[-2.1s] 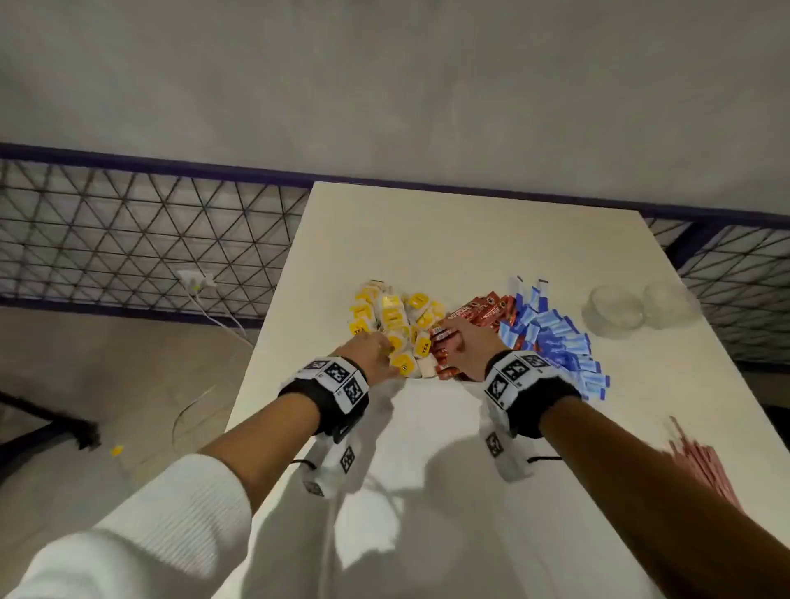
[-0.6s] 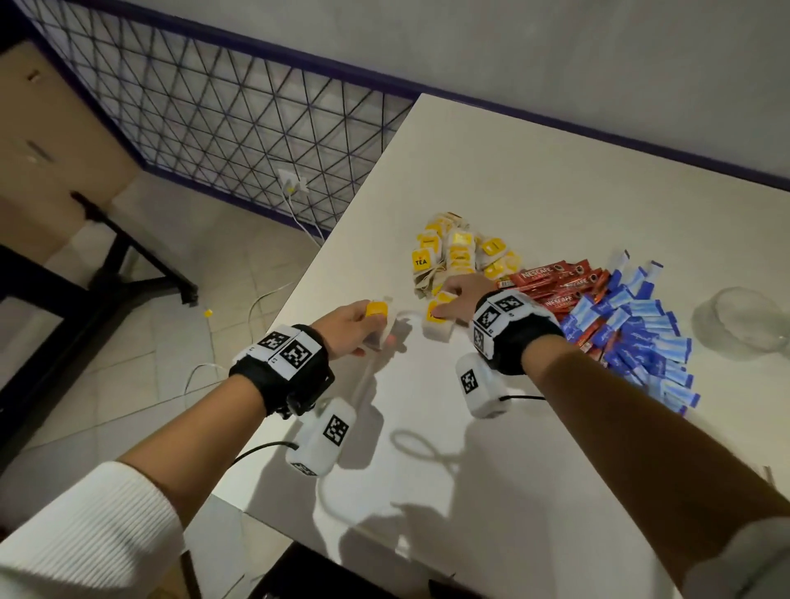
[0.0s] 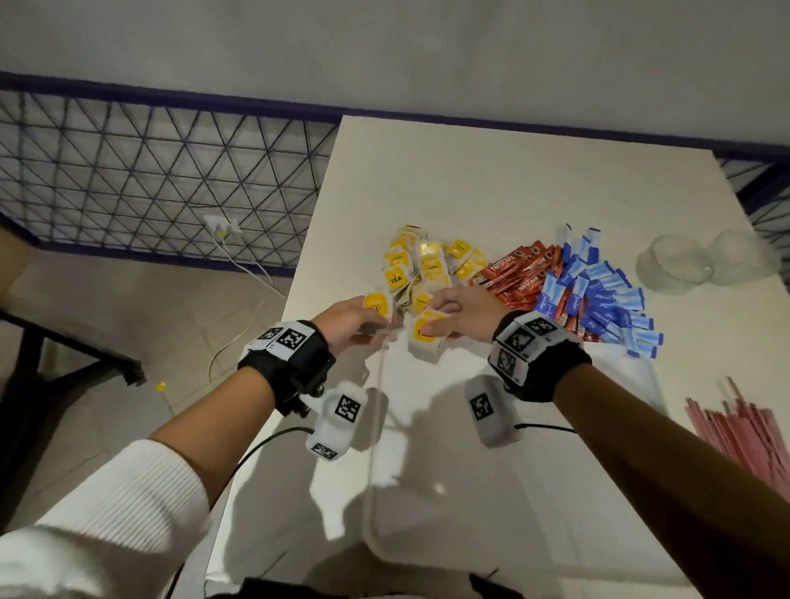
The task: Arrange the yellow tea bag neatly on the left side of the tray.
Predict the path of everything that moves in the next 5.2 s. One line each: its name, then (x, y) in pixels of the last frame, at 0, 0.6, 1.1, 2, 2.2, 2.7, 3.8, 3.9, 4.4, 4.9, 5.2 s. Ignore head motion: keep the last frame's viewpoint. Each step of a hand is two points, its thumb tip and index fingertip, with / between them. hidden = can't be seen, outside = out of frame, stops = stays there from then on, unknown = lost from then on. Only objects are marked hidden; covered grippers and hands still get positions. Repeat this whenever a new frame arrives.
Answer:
yellow-tagged tea bag: (378, 308) (364, 325) (359, 327) (330, 327) (334, 313) (355, 322) hidden hidden hidden (361, 317) (366, 323)
yellow-tagged tea bag: (427, 333) (383, 332) (388, 336) (346, 338) (351, 322) (368, 331) (369, 326) (362, 324) (353, 323) (389, 330) (400, 336)
yellow-tagged tea bag: hidden hidden (403, 318) (406, 333) (401, 349) (400, 343) (402, 334) (402, 335) (397, 333) hidden hidden
left hand: (389, 324)/(385, 314) (384, 344)/(388, 338) (371, 344)/(374, 343) (351, 344)/(350, 341) (357, 322)/(364, 321) (374, 327)/(381, 341) (382, 321)/(381, 318) (371, 320)/(374, 315) (366, 321)/(365, 321) (391, 334)/(392, 328) (399, 328)/(394, 336)
right hand: (420, 326)/(424, 314) (388, 332)/(396, 333) (400, 327)/(415, 327) (406, 330)/(412, 334) (400, 348)/(410, 350) (398, 342)/(402, 336) (401, 324)/(403, 322) (402, 322)/(404, 316) (399, 347)/(406, 344) (395, 329)/(395, 333) (402, 342)/(409, 354)

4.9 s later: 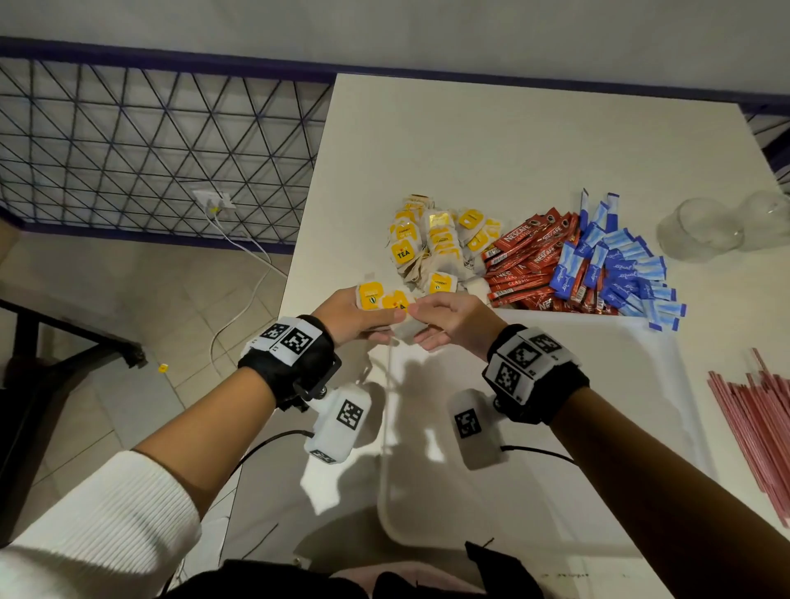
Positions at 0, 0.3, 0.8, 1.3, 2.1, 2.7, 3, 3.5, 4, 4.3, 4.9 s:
yellow-tagged tea bag: (369, 296) (375, 302) (378, 305) (383, 313) (380, 302) (409, 309) (427, 312) (435, 321) (436, 312) stops
yellow-tagged tea bag: (399, 309) (411, 315) (408, 315) (407, 319) (405, 311) (405, 315) (405, 317) (405, 319) stops
left hand: (401, 314)/(402, 307) (410, 307)/(405, 315) (401, 318)/(391, 324) (420, 332)/(389, 311) (400, 311)/(379, 304) (427, 317)/(436, 326) (426, 324)/(429, 319) (395, 303)/(389, 299) (399, 302)/(395, 295) (402, 303)/(395, 294) (407, 279)/(399, 275)
right hand: (406, 308)/(405, 312) (413, 321)/(420, 333) (411, 321)/(426, 327) (413, 320)/(419, 316) (408, 319)/(420, 319) (422, 303)/(417, 296) (431, 305)/(427, 304) (438, 310)/(441, 309) (444, 299)/(447, 299) (438, 320)/(445, 305) (447, 278)/(454, 286)

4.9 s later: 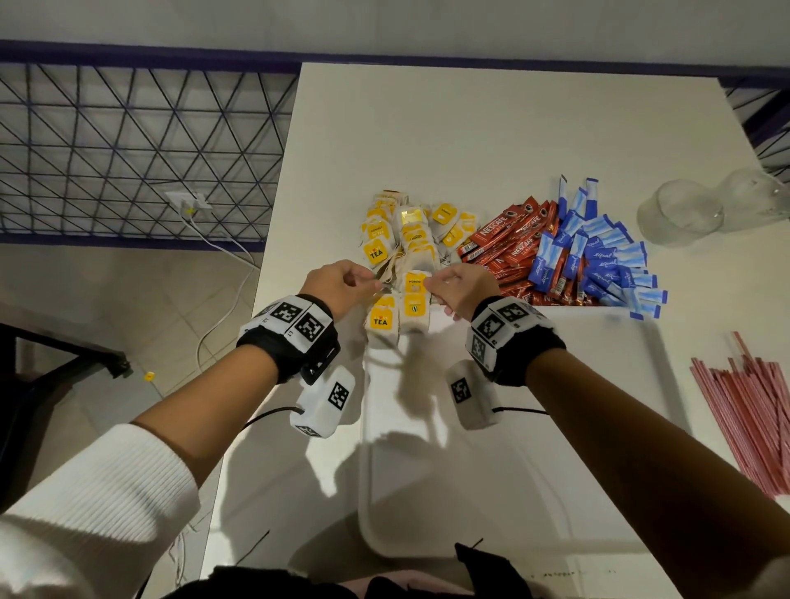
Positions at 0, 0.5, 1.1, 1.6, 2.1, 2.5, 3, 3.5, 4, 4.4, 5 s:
yellow-tagged tea bag: (416, 283) (421, 260) (441, 236) (409, 239) (421, 271) hidden hidden hidden hidden (417, 329) (439, 332)
tea bag with plain side showing: hidden hidden hidden (332, 212) (326, 249) (344, 255) stops
left hand: (380, 280)/(372, 276) (404, 280)/(382, 257) (401, 258)/(390, 239) (330, 225)/(344, 198) (304, 283)/(320, 234) (353, 286)/(349, 277) (355, 301)/(356, 285) (353, 293)/(347, 276) (365, 307)/(371, 282) (367, 306)/(357, 310) (419, 315)/(418, 331)
right hand: (422, 276)/(430, 284) (425, 246)/(428, 250) (451, 224)/(452, 229) (413, 221)/(418, 224) (428, 240)/(413, 239) (379, 266)/(406, 278) (382, 251)/(401, 260) (388, 246)/(410, 251) (354, 277)/(361, 293) (409, 302)/(382, 299) (418, 316)/(426, 284)

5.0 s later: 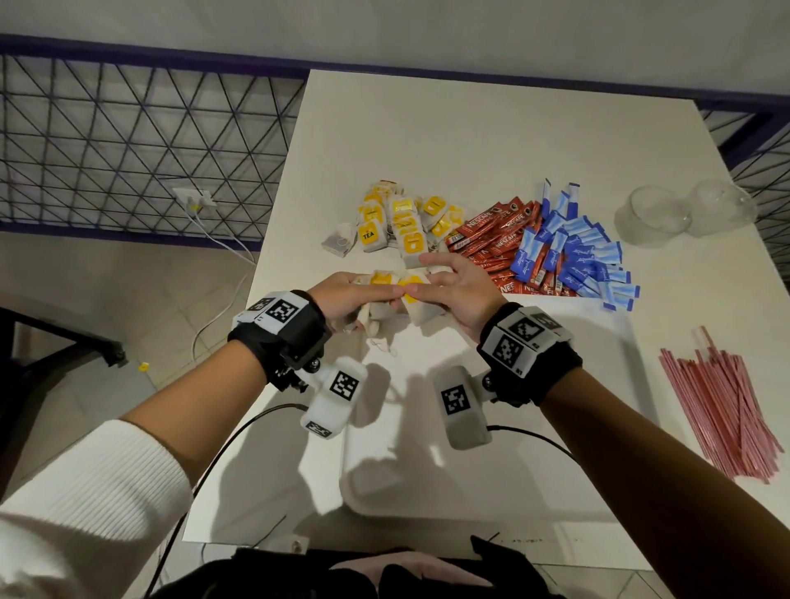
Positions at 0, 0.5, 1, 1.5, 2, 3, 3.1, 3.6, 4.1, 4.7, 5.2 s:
yellow-tagged tea bag: (420, 300) (412, 304) (407, 327) (403, 303) stops
yellow-tagged tea bag: hidden hidden hidden hidden hidden hidden hidden hidden (389, 301) (446, 293) (423, 294)
left hand: (404, 289)/(403, 303) (401, 298)/(396, 303) (398, 317)/(391, 324) (361, 293)/(350, 290) (370, 303)/(350, 293) (364, 293)/(351, 298) (364, 292)/(349, 299) (372, 314)/(351, 302) (415, 330)/(402, 297) (403, 316)/(402, 306) (378, 307)/(378, 299)
right hand: (403, 289)/(412, 262) (397, 294)/(406, 280) (401, 324)/(402, 324) (397, 295)/(406, 309) (393, 300)/(404, 291) (399, 302)/(405, 292) (398, 302)/(408, 292) (397, 328)/(398, 295) (387, 305)/(395, 305) (446, 290)/(454, 289) (422, 286)/(431, 291)

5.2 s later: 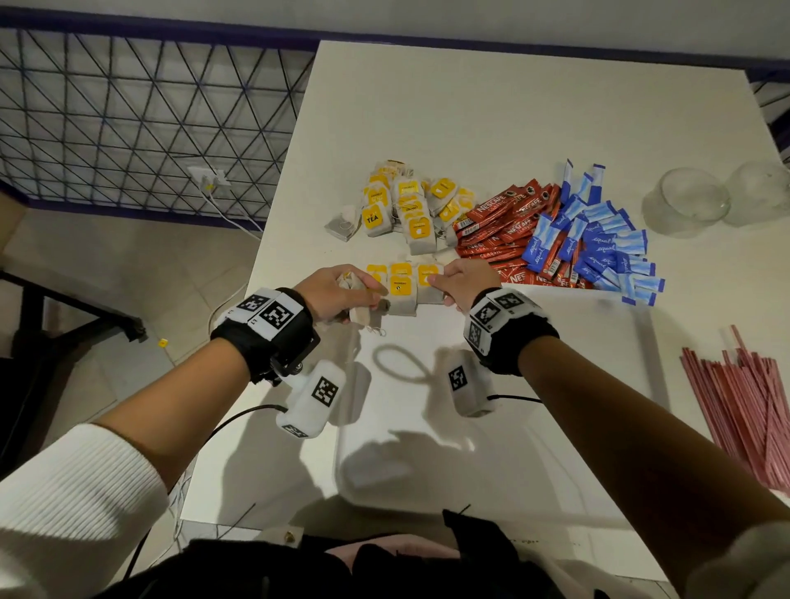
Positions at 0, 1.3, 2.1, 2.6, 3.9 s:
yellow-tagged tea bag: hidden (380, 277) (413, 303) (416, 299) (431, 290)
yellow-tagged tea bag: hidden (355, 255) (384, 277) (377, 273) (362, 279)
left hand: (378, 295)/(377, 287) (386, 281)/(391, 256) (415, 289)/(420, 277) (410, 299)/(397, 288) (387, 299)/(369, 283)
right hand: (427, 274)/(436, 279) (410, 282)/(422, 283) (422, 274)/(422, 291) (417, 292)/(419, 295) (434, 291)/(446, 289)

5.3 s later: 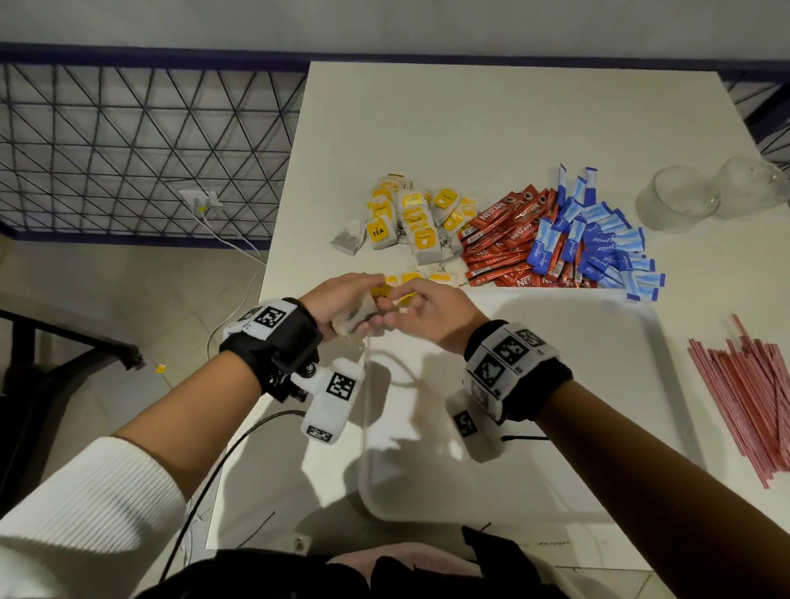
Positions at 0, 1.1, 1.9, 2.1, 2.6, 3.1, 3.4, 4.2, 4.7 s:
yellow-tagged tea bag: (365, 306) (375, 297) (393, 328) (397, 337) (387, 322) (383, 318) (382, 319) (381, 313) (383, 309)
left hand: (386, 277)/(388, 290) (368, 311)/(364, 297) (391, 322)/(381, 322) (391, 332)/(385, 326) (380, 312)/(370, 314) (377, 304)/(371, 298) (376, 308)/(374, 301) (381, 292)/(379, 294) (375, 308)/(365, 306)
right hand: (384, 315)/(387, 302) (368, 299)/(357, 310) (401, 296)/(404, 306) (405, 302)/(410, 306) (402, 337)/(387, 331) (383, 329)/(383, 339) (388, 332)/(392, 343) (384, 335)/(399, 339) (386, 328)/(401, 338)

